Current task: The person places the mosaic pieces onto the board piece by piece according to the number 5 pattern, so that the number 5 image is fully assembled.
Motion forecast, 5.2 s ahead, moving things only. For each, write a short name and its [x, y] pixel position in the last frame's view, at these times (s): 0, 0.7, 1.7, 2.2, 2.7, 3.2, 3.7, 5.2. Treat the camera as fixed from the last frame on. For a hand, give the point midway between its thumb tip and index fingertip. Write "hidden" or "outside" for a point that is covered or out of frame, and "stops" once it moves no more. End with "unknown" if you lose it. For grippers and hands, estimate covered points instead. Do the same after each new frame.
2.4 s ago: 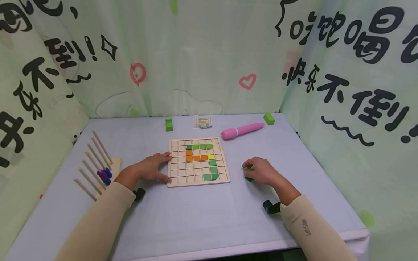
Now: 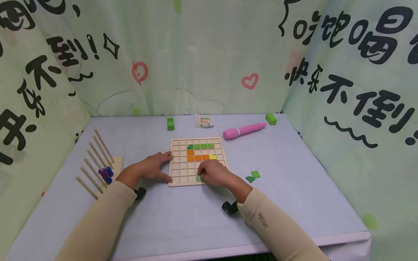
dark green quarter-circle mosaic tile: [251, 179] [251, 179] [250, 178] [251, 178] [238, 172] [204, 174] [193, 177] [192, 178]
right hand: [206, 175] [211, 172] [254, 178] [257, 179] [241, 172] [210, 173] [197, 174] [239, 168]

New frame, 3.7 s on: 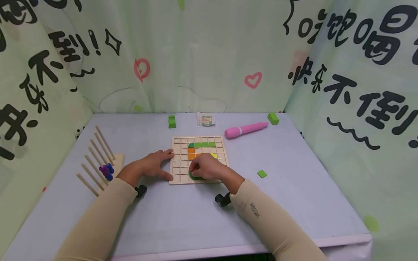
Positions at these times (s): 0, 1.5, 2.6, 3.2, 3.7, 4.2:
light green square mosaic tile: [262, 174] hidden [260, 173] [236, 167] [207, 165] [193, 168]
right hand: [198, 173] [240, 167] [267, 173] [243, 164] [214, 162] [199, 166]

